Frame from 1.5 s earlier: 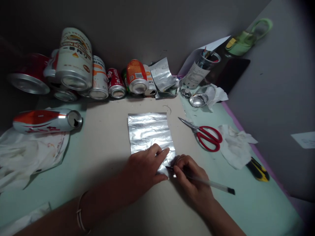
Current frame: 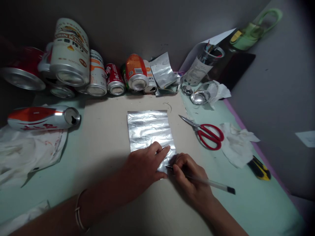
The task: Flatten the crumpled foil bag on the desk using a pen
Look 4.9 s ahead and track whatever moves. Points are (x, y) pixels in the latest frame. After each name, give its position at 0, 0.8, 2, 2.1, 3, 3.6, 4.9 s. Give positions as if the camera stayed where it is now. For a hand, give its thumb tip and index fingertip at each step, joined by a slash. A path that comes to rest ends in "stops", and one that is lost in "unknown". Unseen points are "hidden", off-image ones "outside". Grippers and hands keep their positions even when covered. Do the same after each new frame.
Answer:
clear pen with black ends: (201, 179) (207, 170) (203, 174) stops
right hand: (174, 164)/(180, 174) (181, 160)/(185, 170) (178, 159)/(182, 169) (178, 159)/(182, 169) stops

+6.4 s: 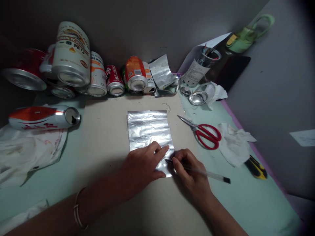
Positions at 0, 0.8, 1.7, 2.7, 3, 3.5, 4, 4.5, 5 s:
clear pen with black ends: (198, 170) (199, 170) (199, 171) (210, 156) (213, 157) (222, 161) (218, 159) (213, 157) (224, 164)
right hand: (174, 158)/(178, 167) (175, 159)/(180, 168) (175, 159)/(180, 169) (192, 147)/(194, 158) (202, 147)/(199, 158) (209, 150)/(203, 156) (208, 148)/(199, 152) (203, 148)/(196, 152) (209, 153)/(198, 159)

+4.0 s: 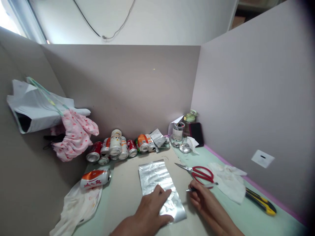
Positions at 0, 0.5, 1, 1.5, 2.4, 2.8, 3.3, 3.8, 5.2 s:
clear pen with black ends: (202, 187) (200, 188) (204, 189) (189, 190) (192, 196) (192, 198) (192, 198) (192, 198) (191, 195)
left hand: (170, 226)/(172, 193) (170, 228)/(171, 193) (170, 228)/(172, 192) (170, 229)/(170, 198) (168, 211)/(173, 208) (168, 213)/(173, 208) (168, 211)/(173, 207) stops
right hand: (190, 179)/(192, 188) (188, 180)/(192, 189) (190, 181)/(192, 193) (171, 189)/(180, 198) (174, 195)/(182, 203) stops

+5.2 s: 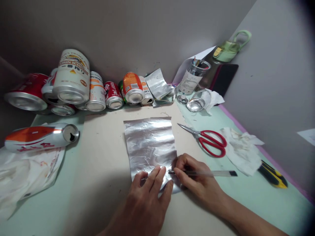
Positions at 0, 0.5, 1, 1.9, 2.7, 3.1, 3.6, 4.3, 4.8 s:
clear pen with black ends: (203, 172) (202, 175) (202, 175) (202, 176) (202, 176) (201, 175) (202, 174) (201, 176) (204, 159)
right hand: (174, 167)/(182, 177) (173, 168)/(182, 178) (173, 169)/(182, 179) (172, 171)/(182, 181) (172, 170)/(181, 179) (171, 171)/(181, 181) (172, 170)/(181, 179) (171, 171)/(181, 181) (181, 155)/(188, 164)

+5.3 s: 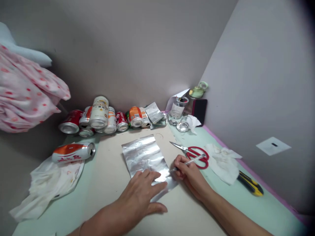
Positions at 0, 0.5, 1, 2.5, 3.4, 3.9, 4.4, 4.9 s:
clear pen with black ends: (190, 162) (190, 165) (189, 164) (161, 150) (165, 155) (164, 157) (163, 160) (162, 160)
silver foil sheet with printed back: (149, 165) (149, 163) (145, 164) (162, 184) stops
left hand: (164, 210)/(166, 186) (157, 191)/(162, 164) (154, 194)/(155, 181) (145, 173)/(136, 172) (142, 168)/(142, 158) stops
right hand: (173, 160)/(179, 168) (174, 163)/(181, 168) (177, 162)/(182, 166) (149, 149)/(153, 155) (149, 158)/(156, 163) (148, 160)/(155, 164) (146, 164)/(155, 168) (146, 163)/(154, 168)

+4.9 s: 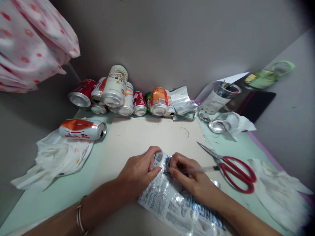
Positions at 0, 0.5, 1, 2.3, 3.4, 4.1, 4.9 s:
clear pen with black ends: (193, 170) (193, 171) (192, 167) (188, 172) (186, 172) (189, 166) (191, 169)

